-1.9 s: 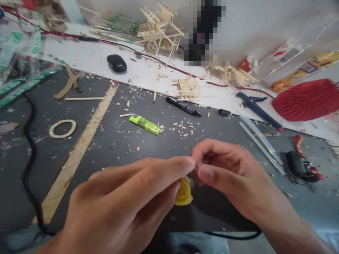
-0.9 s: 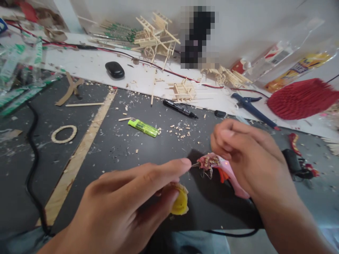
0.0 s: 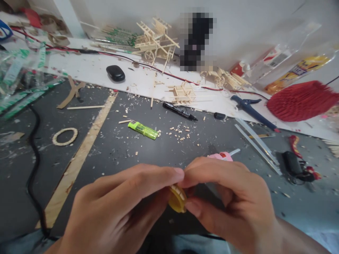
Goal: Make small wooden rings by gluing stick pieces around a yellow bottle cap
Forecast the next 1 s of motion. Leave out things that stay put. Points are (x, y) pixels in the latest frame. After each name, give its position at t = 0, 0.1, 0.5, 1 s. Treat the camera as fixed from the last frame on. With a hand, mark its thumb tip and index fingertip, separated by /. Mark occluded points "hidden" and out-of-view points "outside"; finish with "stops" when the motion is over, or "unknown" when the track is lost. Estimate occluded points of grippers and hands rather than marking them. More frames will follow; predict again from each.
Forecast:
yellow bottle cap with wooden rim: (177, 199) (177, 200) (176, 204) (175, 213)
left hand: (161, 182)/(183, 179) (166, 182)/(182, 177) (164, 188)/(182, 183) (163, 196)/(181, 185)
right hand: (180, 201)/(178, 197) (179, 204)/(179, 201) (177, 205)/(179, 205) (193, 196)/(176, 186)

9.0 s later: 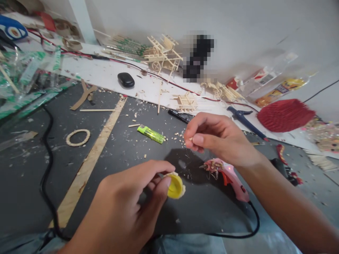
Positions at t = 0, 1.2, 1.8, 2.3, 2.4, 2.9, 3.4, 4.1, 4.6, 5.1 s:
yellow bottle cap with wooden rim: (175, 186) (174, 180) (177, 177) (180, 177) (180, 176) (182, 177) (183, 178) (182, 186) stops
small wooden stick piece: (191, 140) (209, 143) (215, 153) (209, 164) (207, 163) (199, 167) (191, 173) (187, 179) stops
left hand: (167, 174)/(175, 180) (167, 170)/(174, 171) (171, 173)/(175, 175) (170, 175)/(175, 174) (171, 175)/(175, 173) (169, 176)/(175, 172) (192, 188)/(186, 171) (165, 183)/(180, 178) (160, 191)/(179, 175) (161, 194)/(179, 174)
right hand: (187, 143)/(190, 139) (204, 148)/(216, 139) (212, 151)/(211, 151) (203, 170)/(215, 162) (200, 170)/(212, 158) (193, 174)/(202, 165) (183, 180)/(189, 175) (181, 195)/(188, 186) (180, 194)/(186, 186) (178, 191)/(184, 184)

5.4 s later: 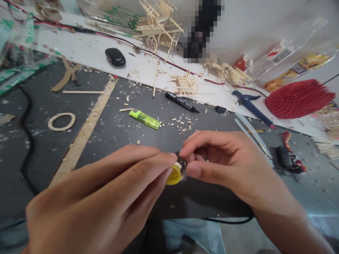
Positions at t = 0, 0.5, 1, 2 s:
yellow bottle cap with wooden rim: (173, 174) (176, 183) (178, 194) (170, 169)
left hand: (155, 170)/(172, 162) (160, 168)/(175, 179) (178, 171)/(181, 180) (167, 156)/(176, 142)
right hand: (175, 174)/(181, 161) (180, 177)/(180, 178) (182, 185)/(179, 182) (236, 142)/(253, 170)

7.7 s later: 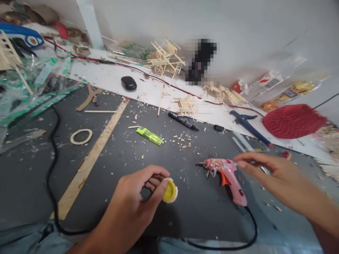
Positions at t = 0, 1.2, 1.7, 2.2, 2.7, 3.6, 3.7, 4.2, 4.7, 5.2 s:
yellow bottle cap with wooden rim: (169, 190) (172, 196) (171, 189) (176, 187) (174, 184) (175, 183) (175, 183) (174, 183) (175, 181) (174, 185)
small wooden stick piece: hidden hidden hidden (202, 167) (191, 169) (179, 177) (179, 177) (177, 178) stops
left hand: (166, 179)/(170, 180) (167, 185)/(175, 191) (166, 178)/(173, 179) (169, 175)/(177, 175) (168, 175)/(174, 179) (160, 178)/(172, 180) (159, 180)/(172, 181) (158, 181)/(171, 180) (161, 176)/(173, 179) (160, 183)/(171, 178)
right hand: (236, 162)/(232, 163) (164, 136)/(164, 140) (194, 150)/(191, 163) (199, 161)/(199, 167) (184, 174)/(189, 173) (174, 180)/(172, 180) (173, 181)/(174, 182) (173, 181)/(174, 182) (174, 177)/(177, 181) (172, 182)/(176, 187)

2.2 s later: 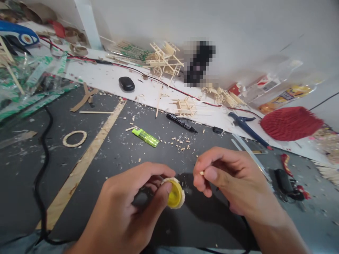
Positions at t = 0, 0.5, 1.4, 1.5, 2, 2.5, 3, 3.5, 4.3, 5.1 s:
yellow bottle cap with wooden rim: (174, 193) (172, 190) (173, 189) (173, 189) (172, 189) (173, 187) (172, 191) (171, 192) (170, 192) (121, 178)
small wooden stick piece: (202, 173) (190, 175) (177, 183) (177, 183) (175, 183) (177, 183) (175, 185) (174, 186) hidden hidden
left hand: (167, 180)/(175, 181) (166, 180)/(172, 184) (157, 184)/(170, 186) (156, 186)/(170, 187) (155, 186)/(169, 186) (158, 181)/(171, 185) (157, 188)/(169, 183) (161, 186)/(171, 185) (159, 187)/(169, 182) (125, 172)/(127, 159)
right hand: (199, 167)/(199, 172) (183, 180)/(188, 178) (172, 186)/(170, 186) (171, 187)/(172, 188) (171, 186)/(172, 188) (173, 183)/(175, 187) (170, 188)/(175, 193) (172, 185)/(173, 195) (195, 182)/(210, 192) (238, 188)/(238, 188)

